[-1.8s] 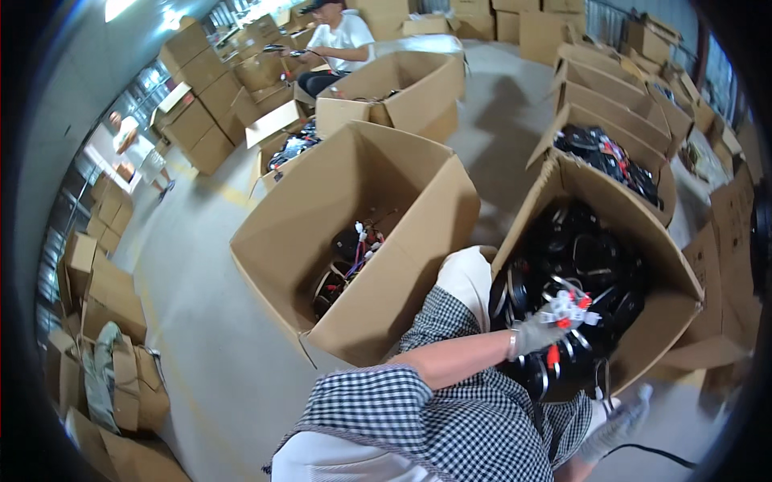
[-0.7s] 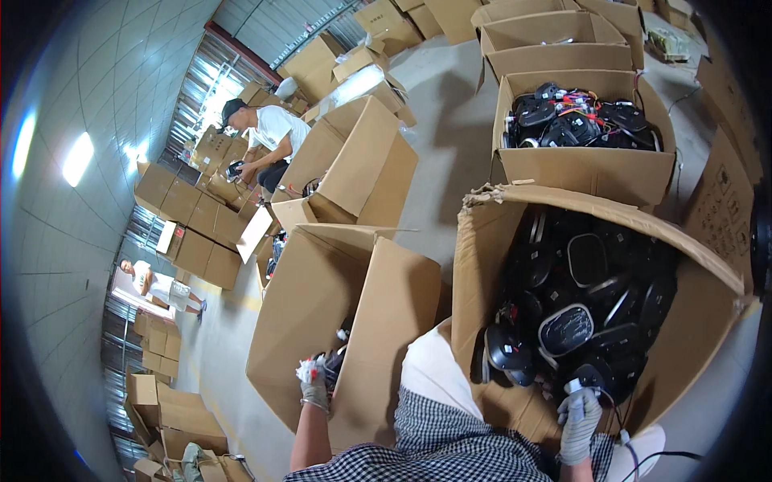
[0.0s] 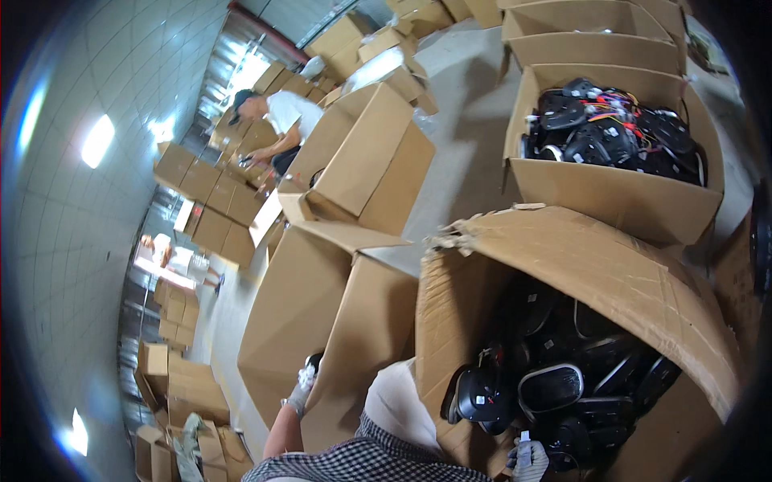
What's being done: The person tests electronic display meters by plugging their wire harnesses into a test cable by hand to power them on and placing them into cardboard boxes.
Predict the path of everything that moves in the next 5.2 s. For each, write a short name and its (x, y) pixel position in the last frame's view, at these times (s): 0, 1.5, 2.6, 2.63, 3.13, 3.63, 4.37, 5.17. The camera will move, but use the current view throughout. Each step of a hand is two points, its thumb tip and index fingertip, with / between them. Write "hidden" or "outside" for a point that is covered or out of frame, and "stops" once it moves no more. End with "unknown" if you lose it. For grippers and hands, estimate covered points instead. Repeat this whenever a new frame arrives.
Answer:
bunch of black display meters with wire harnesses: (314, 361) (342, 383) (339, 377) stops
test cable with white connector: (525, 439) (535, 351) (456, 476) (451, 477) (477, 466) (499, 454) outside outside
black display meter with silver rim: hidden hidden hidden hidden hidden (429, 446) (452, 451) (456, 455)
left hand: (323, 374)/(318, 361) (348, 369)/(350, 367) (456, 439)/(464, 426) (463, 441)/(472, 427) (404, 480)/(408, 453) (416, 458)/(422, 459) (425, 467)/(435, 454) (445, 462)/(448, 441)
right hand: (528, 442)/(519, 447) (524, 349)/(528, 342) outside/(459, 481) outside (544, 426)/(547, 418) (497, 457)/(493, 458) (454, 472)/(457, 465) (463, 468)/(468, 468)

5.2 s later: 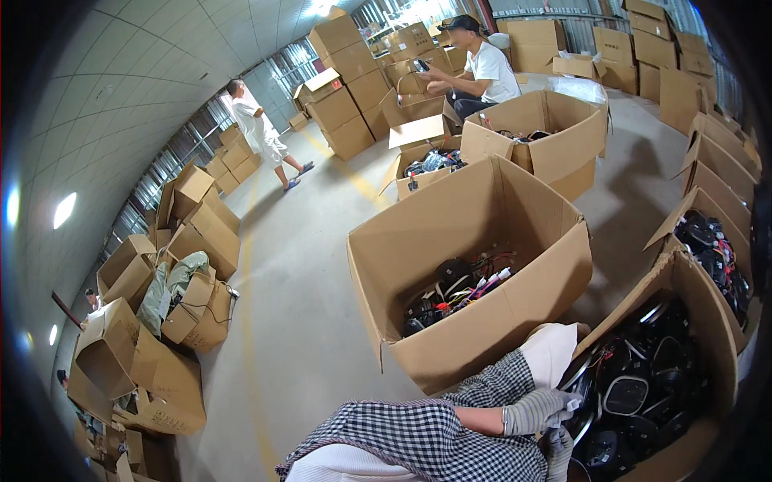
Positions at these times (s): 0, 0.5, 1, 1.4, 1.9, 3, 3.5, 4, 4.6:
test cable with white connector: (577, 464) (575, 438) (557, 442) (581, 475) (583, 478) (580, 481) (596, 472) outside hidden
black display meter with silver rim: (581, 410) (583, 401) (578, 408) (578, 401) (577, 401) (568, 431) (568, 422) stops
left hand: (570, 414)/(578, 396) (559, 423)/(572, 417) (542, 440)/(557, 435) (545, 432)/(563, 421) (548, 437)/(568, 426) (541, 441)/(542, 436) (508, 441)/(523, 427) (526, 432)/(529, 430) (533, 430)/(543, 424)
right hand: (558, 431)/(548, 437) (579, 438)/(569, 446) (558, 450)/(553, 451) (574, 440)/(558, 444) (575, 447)/(558, 451) (553, 447)/(540, 455) (532, 439)/(522, 446) (616, 368)/(613, 361) (622, 337)/(615, 337)

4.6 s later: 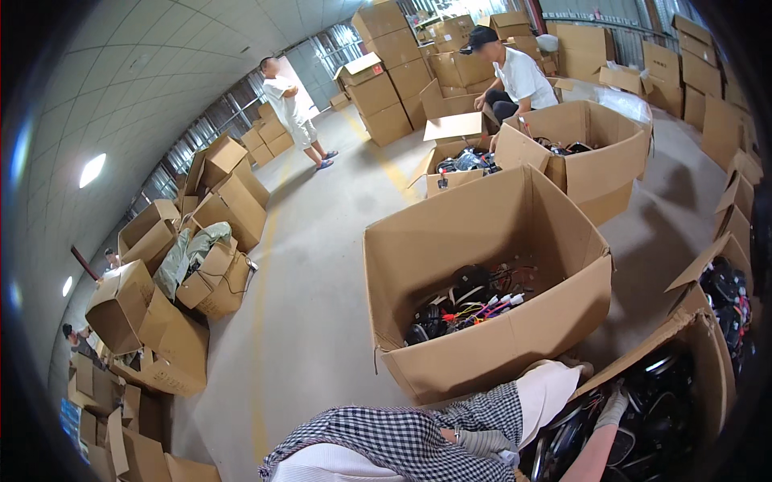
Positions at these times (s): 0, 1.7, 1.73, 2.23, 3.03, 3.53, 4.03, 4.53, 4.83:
test cable with white connector: hidden (566, 450) (565, 452) (547, 477) outside outside outside outside hidden
black display meter with silver rim: (545, 460) hidden hidden (562, 440) (545, 453) (546, 468) (546, 468) (539, 457) hidden
black display meter with silver rim: hidden (588, 455) (585, 460) (565, 471) (566, 469) (567, 477) (567, 478) (561, 473) (553, 458)
left hand: (505, 465)/(517, 460) (569, 427)/(579, 422) (569, 427)/(577, 426) (552, 460)/(546, 460) (506, 473)/(508, 475) (503, 472)/(500, 468) (502, 474)/(500, 469) (493, 470)/(493, 472) (526, 465)/(525, 465)
right hand: (623, 380)/(617, 377) (576, 448)/(567, 438) (574, 450)/(564, 442) (561, 473)/(560, 470) outside/(515, 481) (508, 481)/(503, 480) outside/(505, 480) (609, 455)/(609, 445) (607, 388)/(602, 384)

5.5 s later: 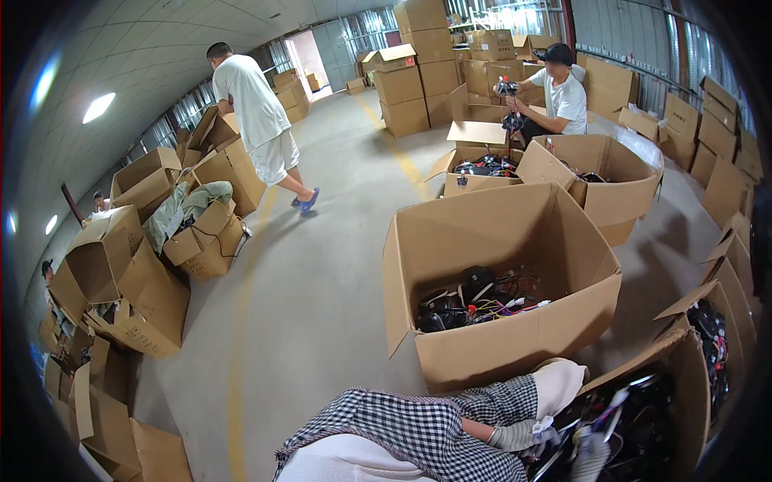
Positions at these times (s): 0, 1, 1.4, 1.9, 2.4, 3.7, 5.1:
test cable with white connector: hidden (548, 456) (556, 456) (542, 456) (540, 451) outside hidden
black display meter with silver rim: hidden hidden hidden hidden hidden (569, 481) (506, 299)
black display meter with silver rim: (549, 455) (569, 435) (572, 436) (570, 439) (569, 438) outside (488, 305)
left hand: (553, 430)/(554, 435) (551, 455)/(558, 450) (551, 453)/(558, 449) (540, 464)/(545, 461) (529, 464)/(533, 460) (599, 458)/(599, 457) (519, 318)/(512, 315)
right hand: (587, 436)/(582, 439) (553, 460)/(545, 459) (554, 455)/(548, 451) (557, 444)/(553, 437) (555, 432)/(552, 424) outside (539, 471)/(533, 479)

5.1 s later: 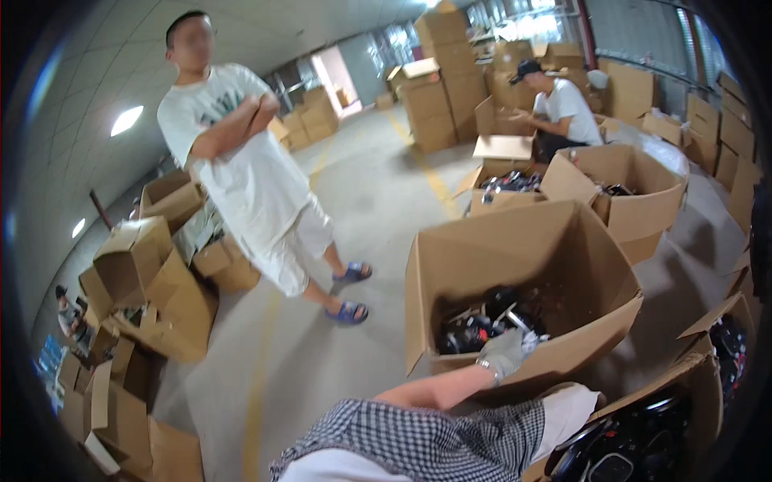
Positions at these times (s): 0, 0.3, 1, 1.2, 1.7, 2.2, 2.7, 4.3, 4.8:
right hand: outside outside outside/(566, 479) outside outside (557, 480)/(561, 481) outside unknown

